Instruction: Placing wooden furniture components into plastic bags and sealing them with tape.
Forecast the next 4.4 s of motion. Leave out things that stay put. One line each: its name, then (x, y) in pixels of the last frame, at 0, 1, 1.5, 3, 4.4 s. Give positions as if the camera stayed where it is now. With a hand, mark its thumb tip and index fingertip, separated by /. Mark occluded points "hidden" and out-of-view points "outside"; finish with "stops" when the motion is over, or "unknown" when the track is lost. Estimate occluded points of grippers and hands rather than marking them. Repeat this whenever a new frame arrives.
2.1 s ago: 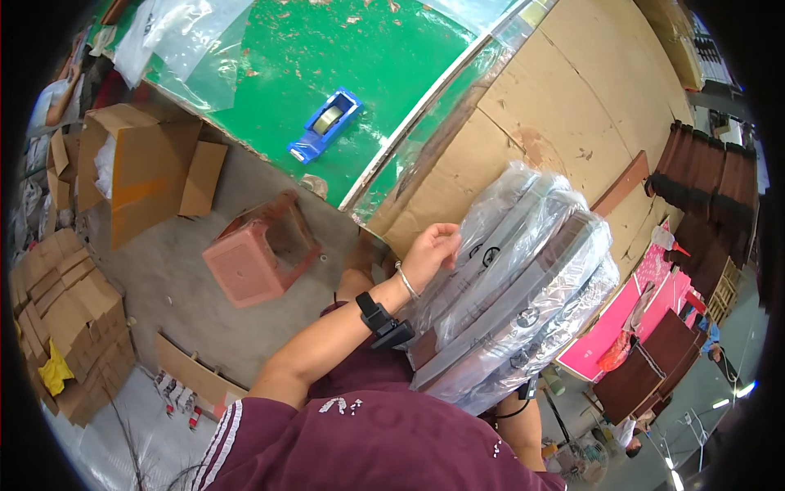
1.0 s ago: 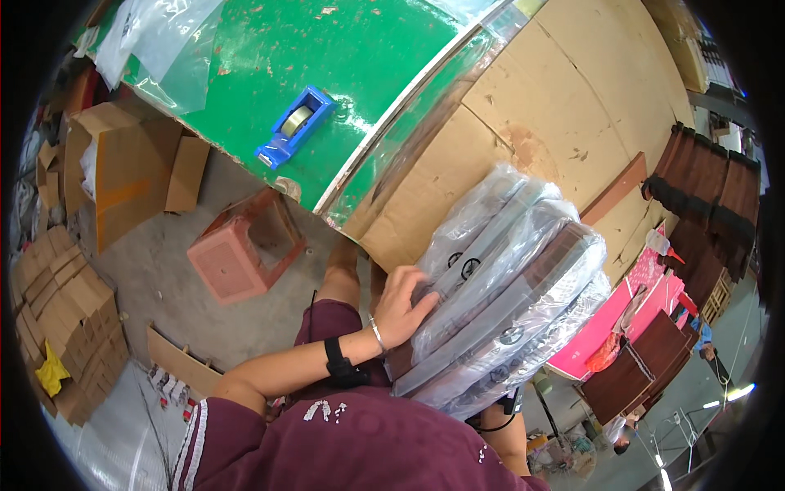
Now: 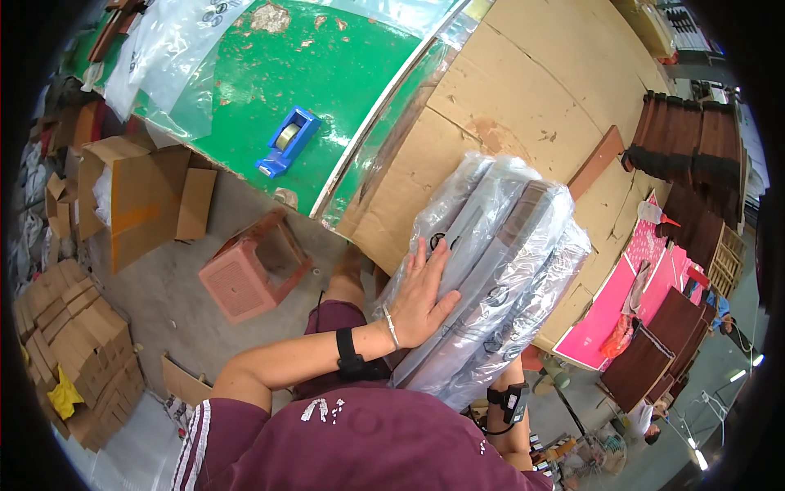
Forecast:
bundle of plastic-wrapped wooden legs: (497, 282) (517, 287) (558, 319) (556, 283) (551, 300)
wooden leg in clear plastic bag: (435, 223) (435, 223) (435, 223) (435, 223) (363, 274)
left hand: (455, 295)/(443, 248) (490, 294)/(452, 247) (553, 322)/(523, 281) (543, 277)/(513, 237) (346, 266)/(398, 233)

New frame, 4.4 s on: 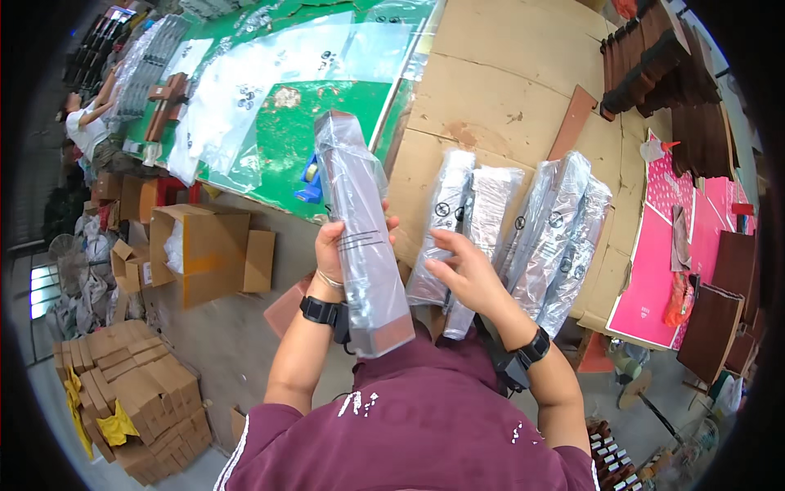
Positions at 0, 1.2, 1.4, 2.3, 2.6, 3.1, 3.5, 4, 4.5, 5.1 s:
wooden leg in clear plastic bag: (362, 236) (362, 264) (353, 268) (369, 276) (370, 276) (373, 263) (387, 244) (356, 292) (365, 310) (259, 270)
left hand: (343, 223)/(385, 206) (365, 269)/(357, 244) (352, 268)/(352, 244) (368, 271)/(361, 240) (374, 278)/(363, 238) (399, 267)/(352, 225) (410, 270)/(395, 236) (331, 261)/(374, 266) (337, 267)/(375, 265) (214, 268)/(238, 242)
right hand: (429, 265)/(437, 234) (409, 254)/(401, 254) (384, 285)/(402, 283) (375, 302)/(389, 300) (390, 249)/(405, 231) (362, 259)/(364, 257) (360, 249)/(363, 242) (342, 235)/(311, 204) (322, 231)/(332, 220) (336, 324)/(331, 293)

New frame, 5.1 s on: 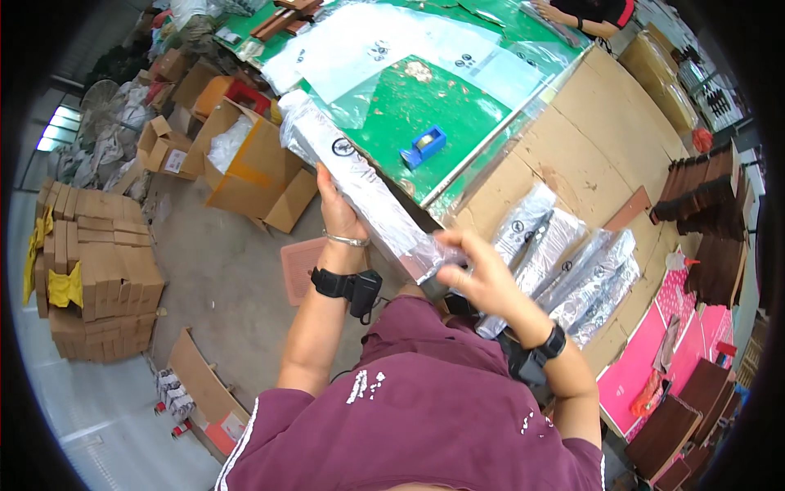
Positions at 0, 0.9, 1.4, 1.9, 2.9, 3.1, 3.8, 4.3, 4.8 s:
wooden leg in clear plastic bag: (364, 190) (473, 221) (458, 245) (460, 252) (456, 261) (443, 251) (343, 203) (318, 174) (310, 124)
left hand: (316, 165)/(356, 155) (457, 257)/(453, 209) (461, 271)/(479, 230) (464, 278)/(479, 236) (460, 282)/(471, 245) (442, 272)/(453, 235) (341, 220)/(344, 185) (307, 175)/(313, 157) (299, 118)/(316, 119)
right hand: (439, 266)/(445, 238) (488, 241)/(512, 199) (498, 233)/(509, 214) (530, 226)/(534, 211) (519, 202)/(520, 207) (522, 194)/(515, 197) (412, 154)/(413, 148) (379, 132)/(385, 130) (370, 72)/(375, 65)

